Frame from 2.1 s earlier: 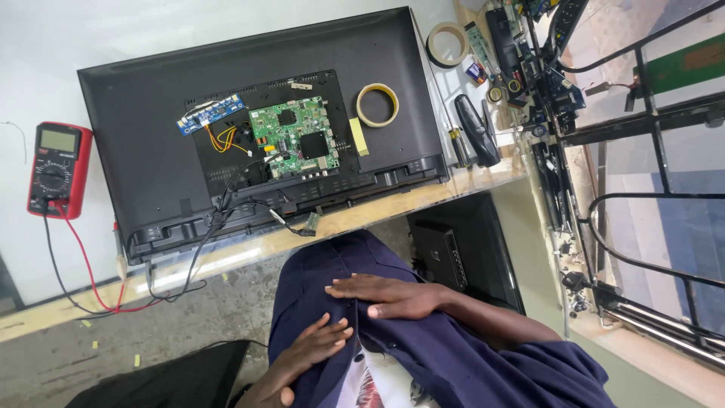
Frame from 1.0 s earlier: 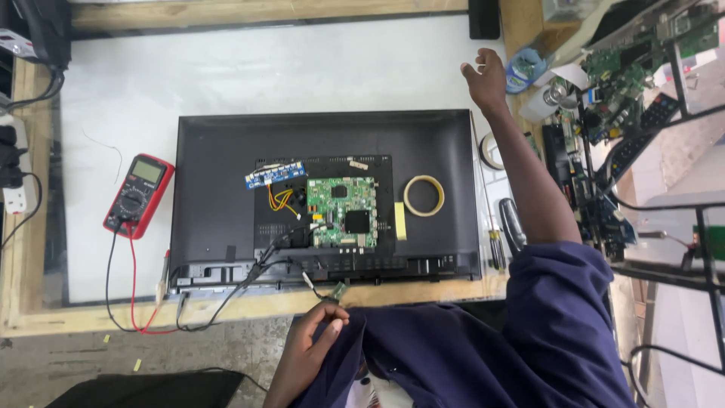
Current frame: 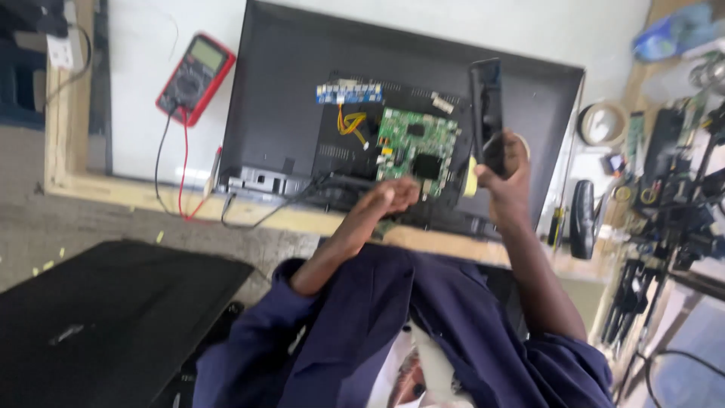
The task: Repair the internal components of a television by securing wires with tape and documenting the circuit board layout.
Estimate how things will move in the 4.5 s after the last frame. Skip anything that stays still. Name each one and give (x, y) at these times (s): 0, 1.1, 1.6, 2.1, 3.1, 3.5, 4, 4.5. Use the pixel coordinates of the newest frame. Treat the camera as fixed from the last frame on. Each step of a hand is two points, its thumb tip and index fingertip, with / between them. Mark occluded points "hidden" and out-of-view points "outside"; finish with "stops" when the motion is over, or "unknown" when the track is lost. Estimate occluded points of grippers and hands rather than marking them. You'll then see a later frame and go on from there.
black smartphone: (487, 117) (325, 247) (324, 248) (333, 250) (328, 244) (331, 245) (325, 243) (320, 217)
left hand: (389, 193)/(411, 181) (298, 230)/(323, 201) (296, 231)/(326, 204) (306, 237)/(335, 206) (301, 239)/(322, 207) (305, 247)/(326, 209) (301, 237)/(328, 202) (296, 208)/(318, 176)
right hand: (476, 169)/(501, 139) (368, 235)/(333, 237) (365, 236)/(331, 239) (365, 242)/(340, 238) (336, 279)/(338, 244) (338, 270)/(342, 242) (334, 274)/(331, 242) (334, 250)/(331, 216)

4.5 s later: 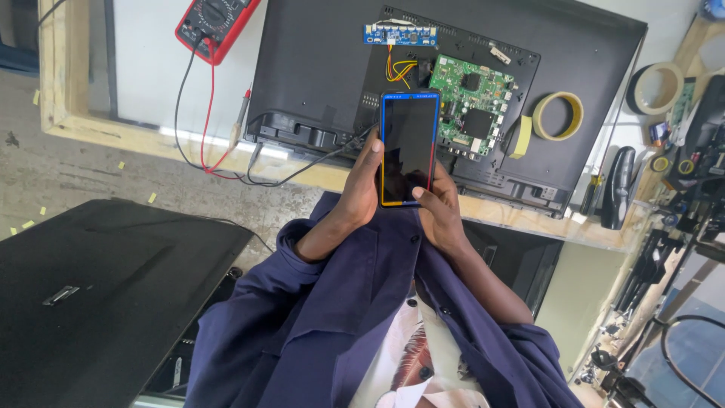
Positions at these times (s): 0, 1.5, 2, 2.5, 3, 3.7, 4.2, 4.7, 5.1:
black smartphone: (408, 150) (416, 55) (415, 56) (417, 60) (418, 69) (418, 70) (430, 101) (441, 151) (441, 181)
left hand: (376, 141)/(391, 111) (380, 68)/(390, 39) (380, 69)/(390, 40) (381, 72)/(391, 42) (380, 75)/(393, 47) (381, 78)/(394, 50) (391, 106)/(411, 78) (398, 153)/(422, 126) (398, 179)/(424, 152)
right hand: (414, 188)/(409, 153) (421, 86)/(416, 68) (419, 85)/(413, 70) (419, 93)/(414, 75) (422, 109)/(418, 85) (419, 113)/(415, 92) (427, 147)/(421, 125) (430, 201)/(435, 167) (427, 227)/(434, 194)

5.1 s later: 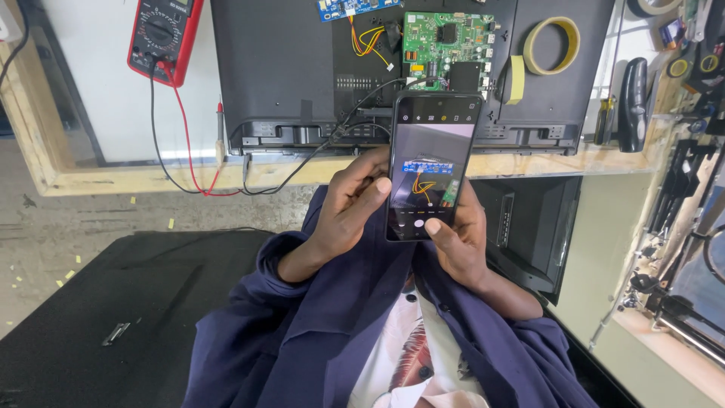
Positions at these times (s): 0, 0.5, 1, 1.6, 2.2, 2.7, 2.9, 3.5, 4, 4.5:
black smartphone: (433, 167) (423, 169) (423, 170) (409, 138) (375, 45) (363, 20) (363, 21) stops
left hand: (385, 178)/(406, 141) (376, 180)/(397, 146) (376, 180)/(398, 146) (366, 151)/(384, 114) (336, 62)/(348, 31) (324, 35)/(337, 6) (323, 35)/(334, 6) (324, 40)/(337, 13) stops
right hand: (429, 217)/(430, 180) (419, 221)/(419, 183) (418, 221)/(418, 190) (409, 185)/(408, 154) (381, 84)/(379, 65) (371, 63)/(368, 47) (371, 66)/(369, 52) (372, 73)/(371, 54) (377, 88)/(376, 63) (374, 82)/(373, 54)

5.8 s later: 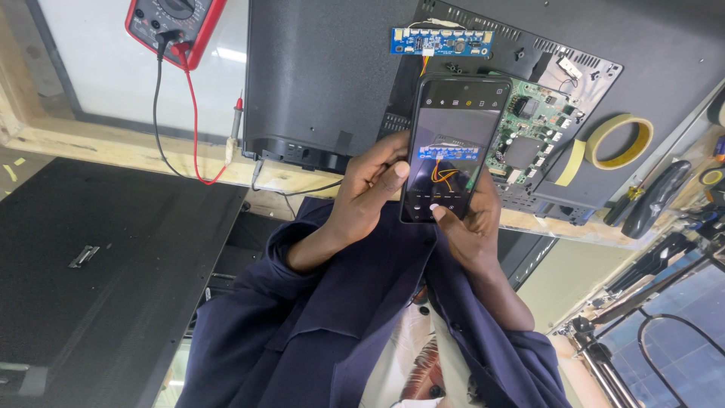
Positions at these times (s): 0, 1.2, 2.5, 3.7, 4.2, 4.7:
black smartphone: (453, 150) (455, 149) (457, 149) (458, 173) (492, 288) (500, 357)
left hand: (404, 162)/(428, 126) (405, 161)/(428, 125) (405, 162)/(428, 126) (408, 186)/(433, 149) (447, 303)/(479, 269) (463, 372)/(496, 346)
right hand: (441, 201)/(451, 165) (437, 200)/(443, 174) (441, 202)/(447, 173) (446, 225)/(454, 187) (464, 324)/(480, 281) (473, 383)/(493, 346)

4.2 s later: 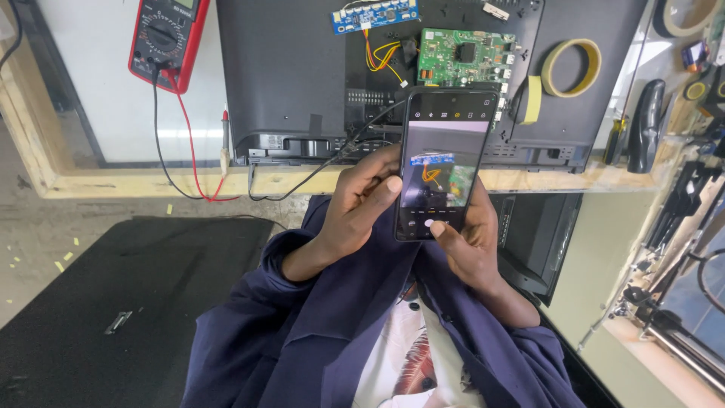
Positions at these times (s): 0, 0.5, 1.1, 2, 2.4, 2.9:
black smartphone: (444, 164) (480, 243) (504, 292) (519, 300) (517, 297) (514, 295)
left hand: (397, 177)/(420, 140) (438, 257)/(464, 222) (462, 316)/(487, 277) (472, 332)/(493, 287) stops
right hand: (435, 220)/(440, 175) (468, 292)/(477, 247) (487, 340)/(488, 297) (503, 356)/(491, 310) (500, 353)/(485, 317) (496, 349)/(483, 321)

